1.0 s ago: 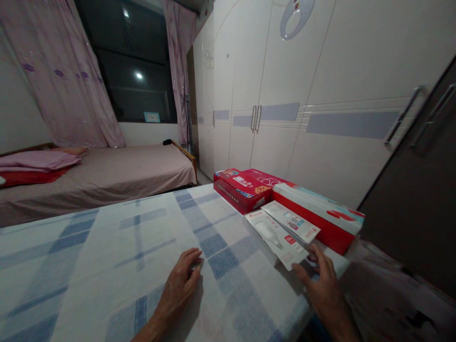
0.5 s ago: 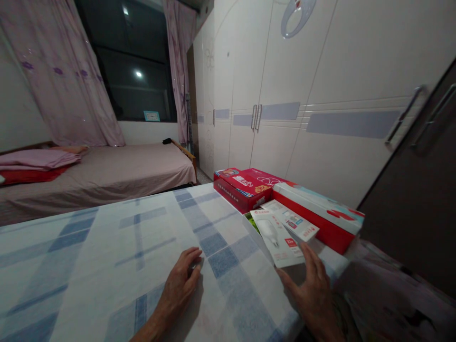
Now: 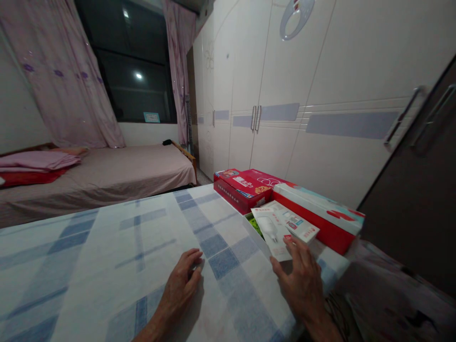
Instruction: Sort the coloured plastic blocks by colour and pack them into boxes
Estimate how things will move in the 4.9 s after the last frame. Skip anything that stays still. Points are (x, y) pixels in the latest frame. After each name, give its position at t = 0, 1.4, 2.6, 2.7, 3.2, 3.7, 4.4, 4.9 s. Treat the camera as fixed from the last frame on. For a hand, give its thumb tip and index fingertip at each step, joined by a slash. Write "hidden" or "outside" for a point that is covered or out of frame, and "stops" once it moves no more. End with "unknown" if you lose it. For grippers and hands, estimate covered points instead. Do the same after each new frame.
white card with light bulb picture: (274, 234) (262, 231) stops
left hand: (201, 266)/(205, 255) (184, 252)/(190, 247) (192, 262)/(202, 250) stops
right hand: (274, 257)/(286, 239) (179, 241)/(171, 251) (181, 243)/(174, 257) stops

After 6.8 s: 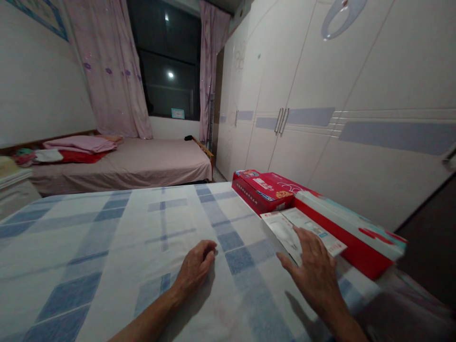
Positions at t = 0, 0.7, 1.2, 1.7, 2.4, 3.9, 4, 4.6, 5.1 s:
white card with light bulb picture: (286, 234) (281, 236) (261, 222) (223, 227) (216, 227) stops
small white box with grey interior: (276, 244) (276, 244) (276, 244) (276, 244) (289, 247) outside (0, 261) (21, 253) (73, 240)
lime green plastic blocks: hidden hidden (290, 239) (290, 239) (286, 239) (14, 252) (12, 259) (0, 288) (0, 288)
left hand: (213, 253)/(218, 248) (213, 253)/(218, 249) (212, 253)/(217, 249) (211, 246)/(211, 234) (211, 250)/(213, 237) outside/(19, 250) unknown
right hand: (282, 250)/(294, 229) (290, 258)/(293, 246) (275, 238)/(269, 238) (244, 237)/(242, 231) (294, 267)/(291, 262) (218, 236)/(217, 227) (219, 238)/(218, 230) (218, 243)/(221, 231) (225, 240)/(225, 239)

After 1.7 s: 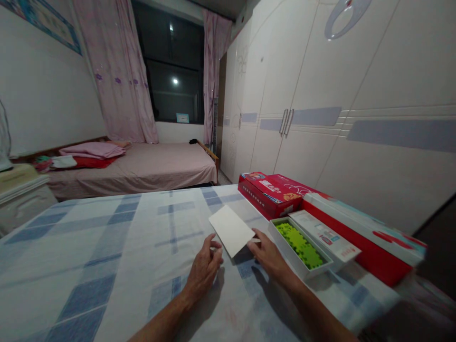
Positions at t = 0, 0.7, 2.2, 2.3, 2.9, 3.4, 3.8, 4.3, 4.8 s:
white card with light bulb picture: (232, 230) (224, 230) (224, 230) (224, 230) (224, 230) (224, 227) (212, 227) (144, 205) (118, 211)
small white box with grey interior: (299, 250) (301, 252) (14, 266) (20, 264) (41, 255) (87, 243) (144, 250) (144, 248) (144, 246)
lime green plastic blocks: (299, 245) (297, 243) (41, 254) (39, 260) (28, 287) stops
left hand: (221, 249)/(220, 237) (221, 253)/(222, 240) (14, 252)/(43, 251) unknown
right hand: (253, 240)/(251, 235) (306, 272)/(302, 267) (227, 239)/(225, 230) (228, 241)/(226, 233) (227, 246)/(229, 234) (234, 243)/(233, 242) (229, 216)/(227, 220) (161, 206)/(158, 213) (152, 242)/(157, 251)

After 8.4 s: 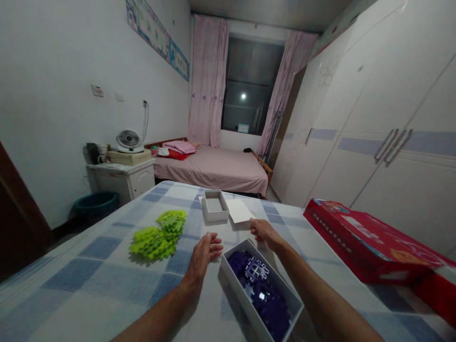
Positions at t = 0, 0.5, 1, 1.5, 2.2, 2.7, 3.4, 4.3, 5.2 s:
long white box: (261, 293) (257, 289) (217, 246) (118, 226) (148, 220) (149, 206) (140, 198) (254, 213) (236, 201)
purple plastic blocks: (259, 289) (260, 282) (219, 242) (136, 234) (165, 237) (165, 241) stops
left hand: (210, 233)/(218, 236) (221, 237)/(225, 239) (198, 231)/(221, 239) (122, 216)/(132, 219) (156, 211)/(154, 206) (151, 201)/(156, 199) (116, 194)/(133, 188) (230, 251)/(240, 254) (228, 253)/(242, 260)
right hand: (250, 217)/(251, 227) (271, 271)/(280, 293) (239, 246)/(236, 260) (247, 267)/(240, 265) (244, 275)/(236, 275) (244, 277)/(236, 276) (243, 277)/(236, 275) (264, 220)/(264, 229) (235, 216)/(238, 205)

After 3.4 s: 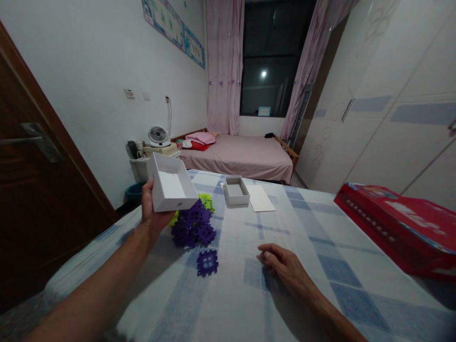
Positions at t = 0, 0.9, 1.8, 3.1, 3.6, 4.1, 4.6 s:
long white box: (172, 182) (276, 197) (257, 187) stops
pale blue and white shoebox lid: hidden hidden hidden outside outside outside (310, 207)
left hand: (155, 179)/(166, 174) (251, 229)/(261, 234) (250, 231)/(263, 239) (254, 227)/(256, 230) (251, 231)/(255, 237) (253, 232)/(259, 238) (253, 232)/(261, 239)
right hand: (264, 253)/(258, 251) (287, 204)/(287, 213) (257, 200)/(259, 190) unknown

